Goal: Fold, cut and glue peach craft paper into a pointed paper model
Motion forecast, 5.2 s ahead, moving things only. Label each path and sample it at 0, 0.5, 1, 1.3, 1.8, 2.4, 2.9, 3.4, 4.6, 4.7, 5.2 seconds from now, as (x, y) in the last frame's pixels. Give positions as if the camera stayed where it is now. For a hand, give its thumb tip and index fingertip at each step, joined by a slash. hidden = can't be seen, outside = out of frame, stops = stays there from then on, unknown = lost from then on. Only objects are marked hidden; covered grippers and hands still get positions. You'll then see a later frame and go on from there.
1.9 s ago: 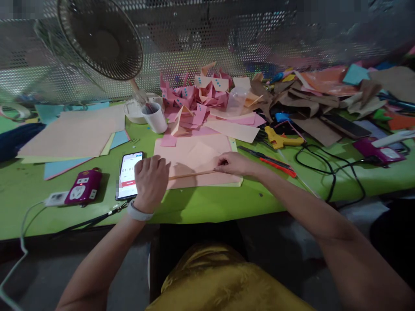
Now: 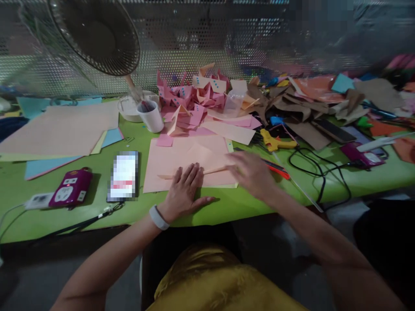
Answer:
left hand: (211, 200)/(205, 168) (209, 197)/(207, 168) (209, 197)/(206, 168) (209, 196)/(206, 169) (207, 199)/(204, 171) (193, 199)/(194, 172) (194, 199)/(194, 171) (185, 201)/(179, 171) (186, 178)/(192, 176) (186, 178)/(192, 175) (186, 168)/(187, 168)
right hand: (227, 166)/(223, 157) (203, 194)/(201, 170) (203, 193)/(201, 170) (203, 193)/(201, 171) (204, 194)/(201, 171) (192, 197)/(192, 172) (209, 190)/(212, 167) (229, 183)/(231, 165) (212, 172)/(208, 174) (210, 172)/(207, 173) (203, 168)/(207, 168)

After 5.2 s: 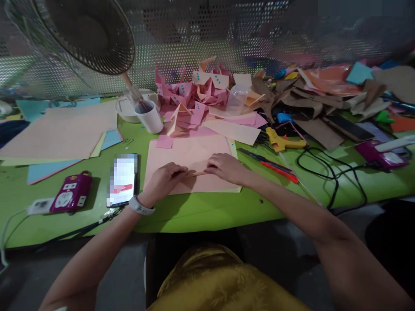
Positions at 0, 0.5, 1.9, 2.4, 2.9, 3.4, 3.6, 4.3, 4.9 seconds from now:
left hand: (186, 171)/(187, 172) (192, 174)/(191, 175) (209, 195)/(204, 165) stops
right hand: (204, 171)/(209, 171) (205, 171)/(210, 171) (208, 170)/(212, 170) (230, 159)/(230, 158) (200, 193)/(201, 168) (202, 194)/(200, 170) (202, 194)/(201, 170) (201, 195)/(200, 169) (230, 185)/(234, 159)

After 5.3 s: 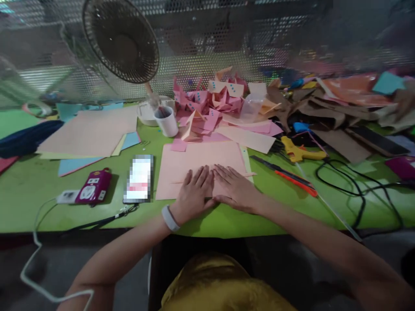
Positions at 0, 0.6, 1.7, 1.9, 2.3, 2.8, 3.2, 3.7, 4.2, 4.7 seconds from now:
folded peach paper triangle: (211, 166) (207, 170) (213, 170) (217, 169) (211, 168) (216, 168) (211, 170) (205, 173) (206, 171) (211, 164)
left hand: (219, 199)/(213, 173) (205, 207)/(193, 176) (210, 176)/(203, 179) (211, 175)/(204, 178) (209, 177)/(202, 178) (215, 176)/(202, 178) (215, 179)/(203, 180) (182, 189)/(167, 186) (196, 177)/(186, 184) (207, 160)/(204, 170)
right hand: (212, 199)/(211, 173) (213, 202)/(212, 172) (239, 188)/(238, 165) (221, 175)/(232, 178) (212, 182)/(225, 181) (240, 173)/(254, 174) (216, 182)/(230, 180) (216, 182)/(230, 181) (223, 181)/(227, 176) (215, 174)/(221, 176)

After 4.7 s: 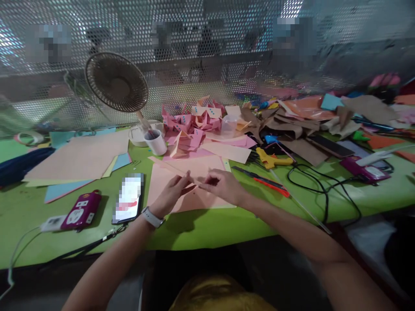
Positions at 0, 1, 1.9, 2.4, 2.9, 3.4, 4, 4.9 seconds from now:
folded peach paper triangle: (195, 176) (197, 176) (200, 176) (201, 174) (207, 178) (214, 184) (214, 188) (214, 190)
left hand: (190, 173)/(189, 182) (191, 171)/(188, 178) (194, 177)/(195, 177) (195, 177)/(195, 178) (202, 186)/(208, 182) (209, 188)/(212, 189) (208, 189)/(209, 194) (210, 190)/(207, 197)
right hand: (199, 186)/(205, 187) (219, 167)/(208, 166) (206, 192)/(193, 192) (202, 199)/(194, 198) (202, 181)/(200, 180) (205, 173)/(207, 165) (202, 175)/(207, 177) (203, 175)/(209, 177)

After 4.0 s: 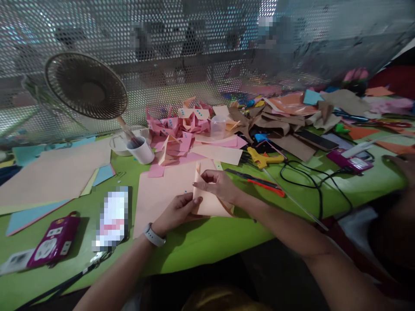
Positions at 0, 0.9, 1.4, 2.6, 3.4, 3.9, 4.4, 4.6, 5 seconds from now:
folded peach paper triangle: (207, 198) (208, 200) (207, 201) (207, 201) (183, 180) (184, 179) (183, 177) (186, 177) (188, 179)
left hand: (200, 199)/(203, 204) (203, 201)/(201, 208) (203, 201)/(203, 206) (204, 202)/(201, 210) (183, 185)/(189, 183) (184, 186)/(188, 192) (179, 181)/(182, 186) (184, 183)/(187, 188) (197, 193)/(198, 196)
right hand: (193, 186)/(199, 186) (194, 185)/(201, 186) (193, 187)/(199, 186) (193, 190)/(199, 189) (192, 189)/(191, 180) (195, 181)/(195, 179) (209, 163)/(207, 166) (195, 178)/(200, 182) (197, 178)/(204, 183)

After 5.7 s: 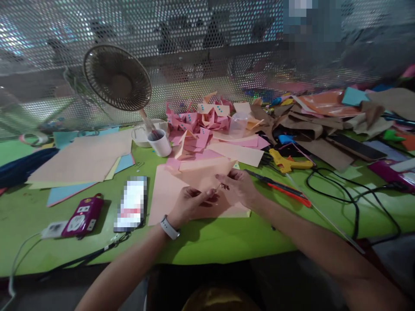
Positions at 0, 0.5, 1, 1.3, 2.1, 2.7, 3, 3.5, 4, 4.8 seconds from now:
folded peach paper triangle: (202, 177) (202, 178) (202, 175) (203, 176) (202, 176) (200, 176) (202, 176) (210, 188) (207, 188) (211, 181)
left hand: (216, 191)/(217, 195) (215, 192)/(216, 197) (214, 190)/(214, 194) (211, 190)/(211, 194) (214, 190)/(213, 195) (213, 191)/(214, 195) (211, 191)/(213, 195) (211, 204)/(211, 201) (206, 192)/(205, 176) (186, 172)/(192, 174)
right hand: (215, 177)/(221, 183) (215, 177)/(221, 182) (214, 179)/(217, 185) (240, 153)/(238, 161) (214, 179)/(221, 186) (213, 179)/(220, 188) (210, 187)/(214, 190) (223, 173)/(221, 183) (215, 191)/(214, 188) (216, 178)/(219, 182)

